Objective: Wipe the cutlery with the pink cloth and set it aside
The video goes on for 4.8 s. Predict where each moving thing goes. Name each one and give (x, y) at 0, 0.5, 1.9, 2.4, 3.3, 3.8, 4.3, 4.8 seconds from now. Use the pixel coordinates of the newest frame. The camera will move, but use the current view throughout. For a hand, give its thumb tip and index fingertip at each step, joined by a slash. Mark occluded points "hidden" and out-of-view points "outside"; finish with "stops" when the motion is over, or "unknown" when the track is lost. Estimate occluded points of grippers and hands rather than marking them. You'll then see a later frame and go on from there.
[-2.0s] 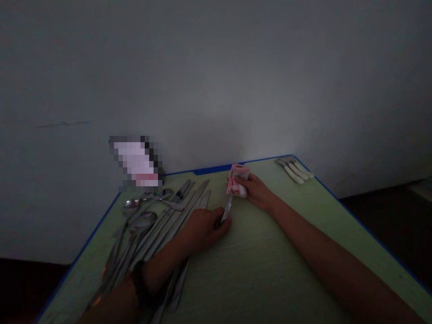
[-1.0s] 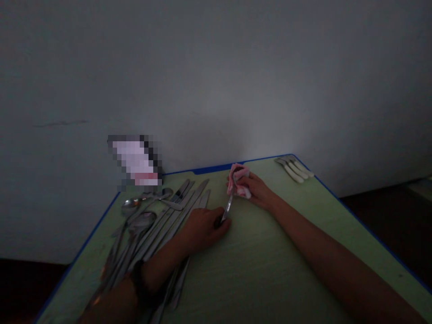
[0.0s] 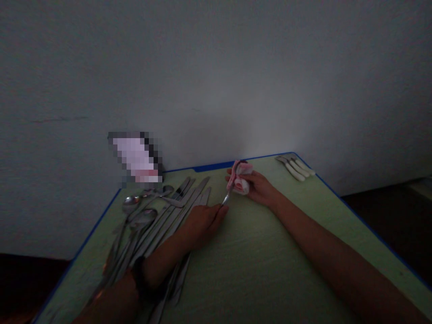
pink and white cloth: (240, 177) (244, 172) (247, 176) (246, 175) (244, 171) (241, 168) (235, 177) (239, 179)
small metal spoon: (229, 191) (232, 189) (232, 189) (232, 188) (234, 189) (224, 183) (230, 194) (232, 194)
right hand: (239, 177)/(234, 172) (256, 159)/(242, 164) (250, 160)/(243, 165) (255, 159)/(243, 162) (252, 168)/(248, 163) (248, 166)/(246, 163) (238, 174)/(238, 170) (243, 176)/(240, 169)

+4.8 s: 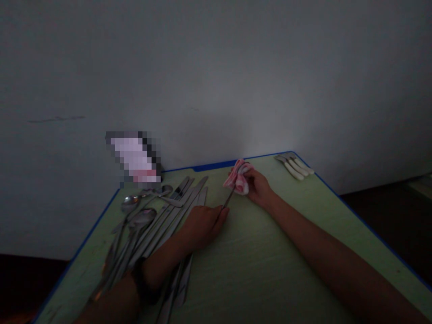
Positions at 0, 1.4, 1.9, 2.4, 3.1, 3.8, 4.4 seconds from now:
pink and white cloth: (238, 177) (237, 178) (241, 177) (239, 178) (241, 181) (237, 183) (235, 168)
small metal spoon: (231, 193) (230, 192) (230, 195) (229, 199) (230, 206) (227, 206) (219, 188)
left hand: (228, 212)/(220, 221) (227, 212)/(217, 226) (227, 215)/(214, 232) (229, 220)/(217, 231) (174, 203)/(162, 186) (178, 204)/(162, 190) (206, 188)/(206, 181)
right hand: (243, 175)/(239, 168) (241, 167)/(235, 169) (242, 167)/(238, 173) (237, 171)/(235, 178) (238, 170)/(236, 177) (237, 172)/(234, 178) (237, 159)/(231, 168)

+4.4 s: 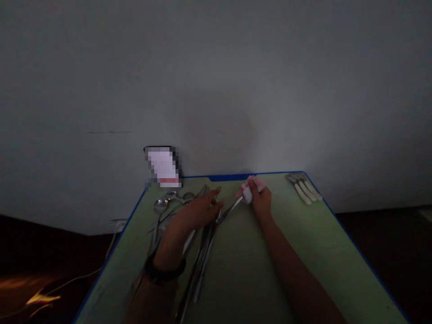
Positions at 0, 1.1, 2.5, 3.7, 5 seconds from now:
small metal spoon: (234, 205) (243, 202) stops
left hand: (224, 204)/(222, 195) (241, 217)/(236, 228) (238, 210)/(237, 221) stops
right hand: (254, 182)/(246, 187) (252, 184)/(247, 185) (248, 188)/(249, 179) stops

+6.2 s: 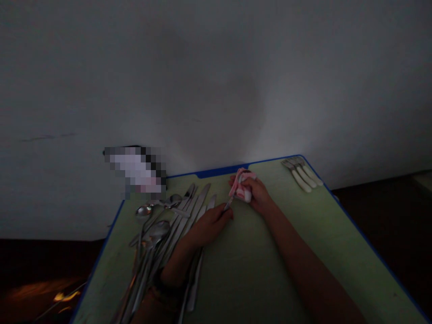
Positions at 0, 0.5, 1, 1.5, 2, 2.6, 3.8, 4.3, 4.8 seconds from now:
left hand: (232, 212)/(233, 217) (232, 212)/(234, 216) (232, 210)/(231, 223) stops
right hand: (242, 184)/(238, 175) (240, 179)/(239, 173) (252, 168)/(244, 169) (242, 177)/(240, 171) (242, 176)/(240, 171) (242, 175)/(240, 171) (242, 175)/(240, 171) (250, 169)/(241, 170) (247, 171)/(241, 170)

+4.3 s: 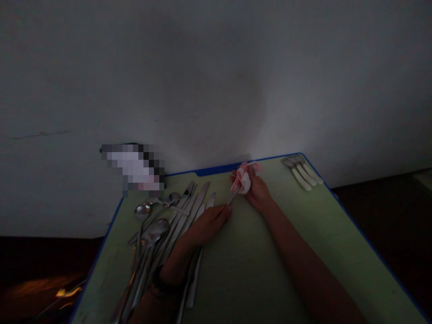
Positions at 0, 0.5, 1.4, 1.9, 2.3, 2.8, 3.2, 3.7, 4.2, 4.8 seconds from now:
pink and white cloth: (244, 178) (244, 179) (242, 184) (240, 185) (239, 188) (242, 180) (243, 177) (242, 182) (248, 173) (242, 182)
small metal spoon: (234, 196) (233, 195) (226, 191) (226, 195) (226, 196) (230, 195) (231, 197) (233, 196) (235, 199) (229, 202)
left hand: (232, 208)/(228, 223) (232, 208)/(229, 222) (216, 206)/(216, 212) (223, 210)/(219, 211) (219, 210)/(220, 210) (219, 215)/(222, 209) (215, 218)/(221, 210) (227, 219)/(226, 219) (224, 222)/(219, 231) (220, 221)/(217, 230)
right hand: (249, 167)/(240, 168) (246, 168)/(240, 168) (245, 176)/(238, 176) (241, 176)/(236, 181) (238, 183)/(235, 180) (246, 172)/(243, 172) (248, 170)/(248, 168) (244, 176)/(241, 177) (255, 167)/(251, 168) (245, 173)/(242, 172)

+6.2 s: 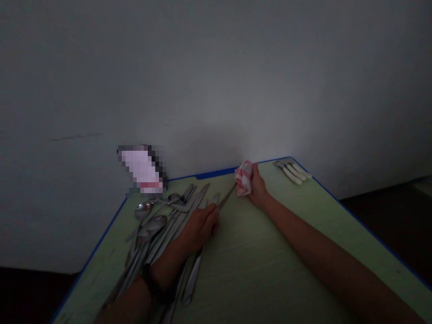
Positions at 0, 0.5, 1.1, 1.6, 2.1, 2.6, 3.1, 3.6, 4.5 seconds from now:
small metal spoon: (229, 193) (228, 193) (228, 189) (227, 192) (228, 191) (240, 198) (240, 197) (231, 195) (229, 190)
left hand: (219, 212)/(217, 228) (216, 212)/(214, 230) (217, 203)/(216, 221) (221, 206)/(217, 227) (219, 207)/(222, 196) (220, 221)/(230, 206) (233, 226)/(240, 214) (226, 218)/(234, 213) (214, 207)/(221, 202)

